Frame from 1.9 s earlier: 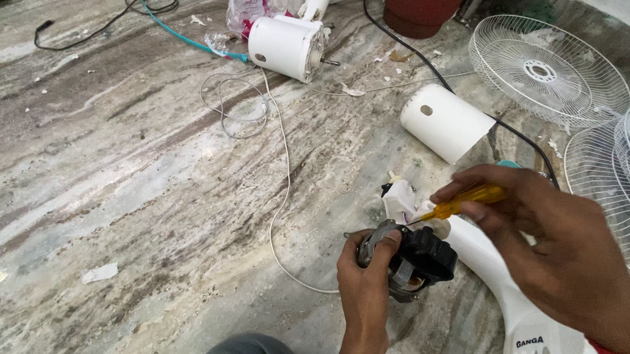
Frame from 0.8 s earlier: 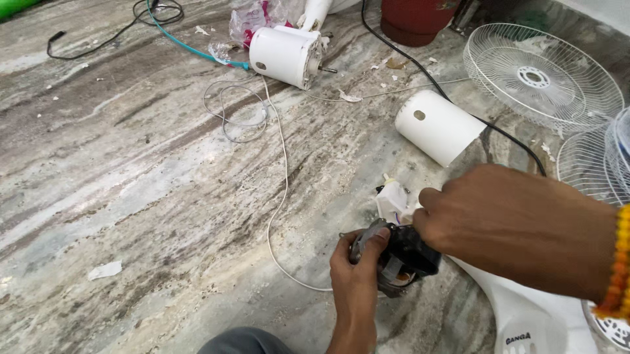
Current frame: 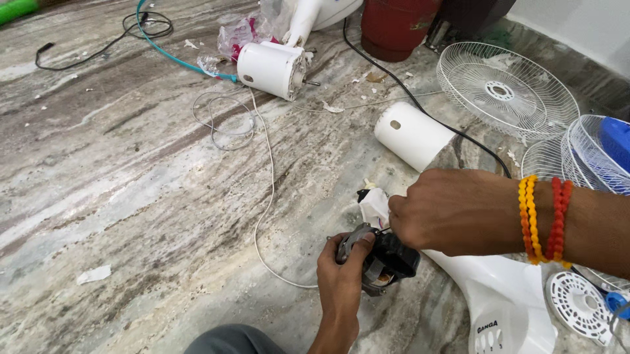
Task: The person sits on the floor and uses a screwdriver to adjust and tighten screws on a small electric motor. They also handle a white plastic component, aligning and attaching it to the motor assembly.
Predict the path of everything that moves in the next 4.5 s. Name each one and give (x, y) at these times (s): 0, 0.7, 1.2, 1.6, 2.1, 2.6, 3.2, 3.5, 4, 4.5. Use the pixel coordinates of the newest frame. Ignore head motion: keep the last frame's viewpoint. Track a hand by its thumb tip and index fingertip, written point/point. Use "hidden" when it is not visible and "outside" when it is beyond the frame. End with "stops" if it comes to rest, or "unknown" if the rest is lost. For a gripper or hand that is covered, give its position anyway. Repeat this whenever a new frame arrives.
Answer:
small black and metal fan motor: (379, 258) (379, 259) (376, 254) (377, 265) (364, 261) (361, 259) (368, 256) stops
yellow screwdriver: (386, 230) (390, 236) (418, 213) (434, 201) (409, 272) (396, 279) stops
small metal screw: hidden hidden hidden hidden hidden hidden (386, 191) (385, 188) (383, 184) (380, 178)
left hand: (367, 233)/(363, 237) (369, 237)/(364, 239) (355, 232)/(360, 235) (353, 223)/(359, 243) (329, 222)/(342, 239) (326, 221)/(339, 233) (332, 215)/(337, 228) (335, 214)/(338, 229) (333, 213)/(341, 228) (333, 212)/(344, 228)
right hand: (426, 221)/(421, 211) (404, 237)/(427, 236) (398, 230)/(415, 230) (438, 212)/(436, 211) (404, 271)/(407, 262) (400, 197)/(401, 193) (388, 196)/(393, 193) (388, 192)/(389, 187) (398, 191)/(394, 190) (387, 180)/(383, 181)

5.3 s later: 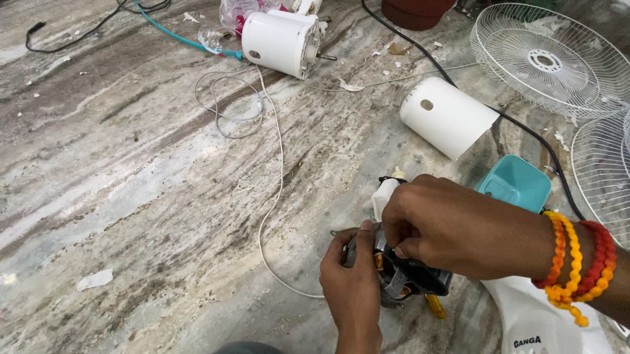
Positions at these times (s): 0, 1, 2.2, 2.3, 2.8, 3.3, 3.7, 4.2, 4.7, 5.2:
small black and metal fan motor: (397, 269) (404, 263) (402, 265) (401, 264) (396, 254) (392, 249) (392, 248) (394, 250) stops
yellow screwdriver: (433, 303) (433, 303) (433, 303) (433, 303) (433, 303) (424, 276) (462, 212) (480, 204) (445, 219) (442, 221)
left hand: (364, 219)/(372, 237) (366, 218)/(379, 242) (361, 218)/(375, 241) (364, 217)/(376, 242) (354, 216)/(369, 234) (349, 207)/(366, 229) (351, 208)/(368, 228) stops
right hand: (412, 254)/(413, 251) (399, 249)/(399, 241) (390, 250)/(400, 242) (392, 248)/(404, 237) (428, 172)/(436, 184) (426, 283)/(436, 272) (487, 238)/(480, 228) (497, 200)/(501, 160) (463, 220)/(470, 174) (450, 224)/(460, 180)

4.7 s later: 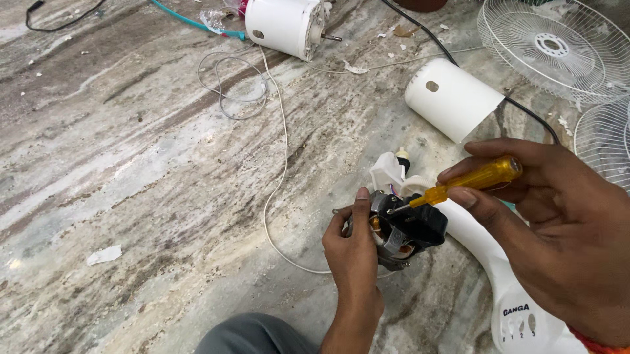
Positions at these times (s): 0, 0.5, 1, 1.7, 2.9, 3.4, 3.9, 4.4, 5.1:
yellow screwdriver: (460, 184) (456, 185) (450, 188) (443, 199) (446, 184) (464, 172) (462, 178) (464, 186) (466, 180)
right hand: (471, 194)/(480, 148) (458, 198)/(470, 154) (441, 198)/(466, 147) (445, 197)/(470, 160) (484, 171)/(483, 126) (479, 176)/(499, 127) (443, 190)/(473, 136) (462, 189)/(487, 147) (472, 162)/(489, 132)

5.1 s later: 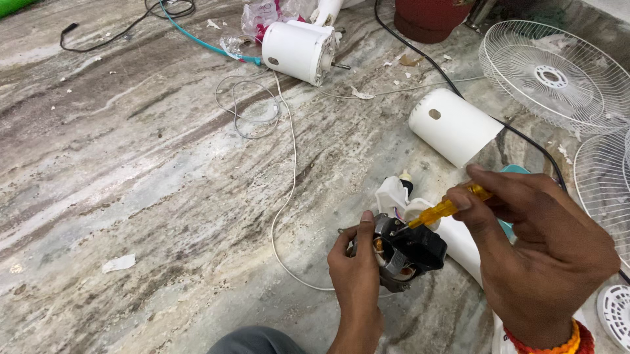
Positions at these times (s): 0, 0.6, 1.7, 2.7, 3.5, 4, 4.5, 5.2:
right hand: (461, 188)/(475, 162) (465, 194)/(491, 160) (476, 190)/(492, 168) (474, 196)/(494, 161) (463, 197)/(480, 172) (473, 195)/(483, 172) (464, 199)/(483, 178) (470, 195)/(484, 176)

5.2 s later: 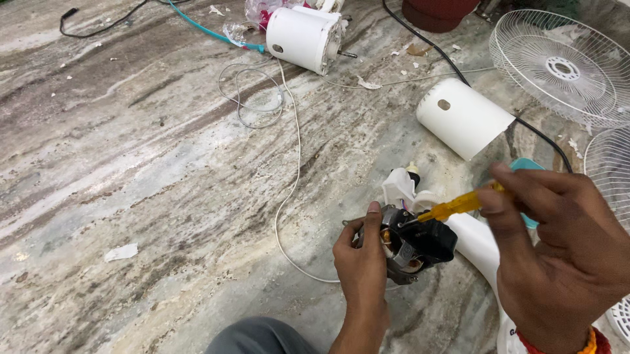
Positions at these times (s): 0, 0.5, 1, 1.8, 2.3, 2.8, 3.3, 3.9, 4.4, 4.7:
right hand: (489, 190)/(505, 170) (495, 195)/(506, 164) (492, 189)/(508, 160) (483, 187)/(498, 163) (468, 198)/(480, 153) (466, 190)/(491, 164) (467, 190)/(503, 175) (455, 211)/(475, 162) (465, 208)/(489, 170) (462, 207)/(488, 177)

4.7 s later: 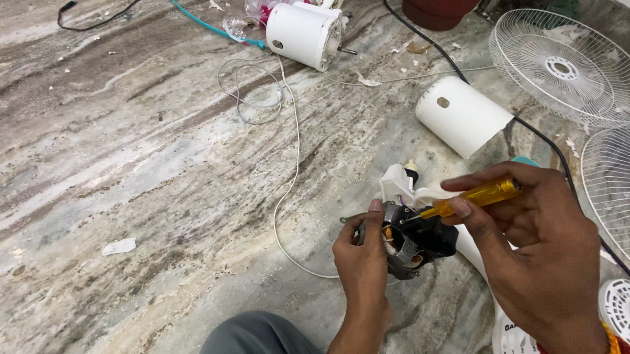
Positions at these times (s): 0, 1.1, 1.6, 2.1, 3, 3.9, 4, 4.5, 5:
small black and metal fan motor: (412, 239) (408, 237) (408, 239) (407, 239) (405, 241) (370, 222) (372, 223) (369, 221) (375, 224)
yellow screwdriver: (465, 201) (465, 202) (438, 214) (421, 216) (435, 223) (493, 249) (501, 270) (542, 282) (544, 273)
white plastic GANGA fan stand: (471, 249) (471, 249) (471, 249) (471, 249) (471, 249) (471, 249) (471, 249) (530, 289) (537, 305)
left hand: (375, 200)/(384, 219) (372, 206)/(378, 222) (376, 205)/(378, 221) (382, 205)/(379, 222) (389, 213)/(378, 221) (332, 207)/(356, 217) (335, 204)/(355, 215) (336, 211)/(357, 216) (342, 215)/(361, 220)
right hand: (460, 205)/(486, 175) (453, 198)/(483, 165) (461, 232)/(457, 223) (460, 208)/(472, 215) (445, 228)/(459, 228) (493, 264)/(492, 254) (496, 281)/(500, 267) (508, 300)/(553, 300) (510, 297)/(547, 287)

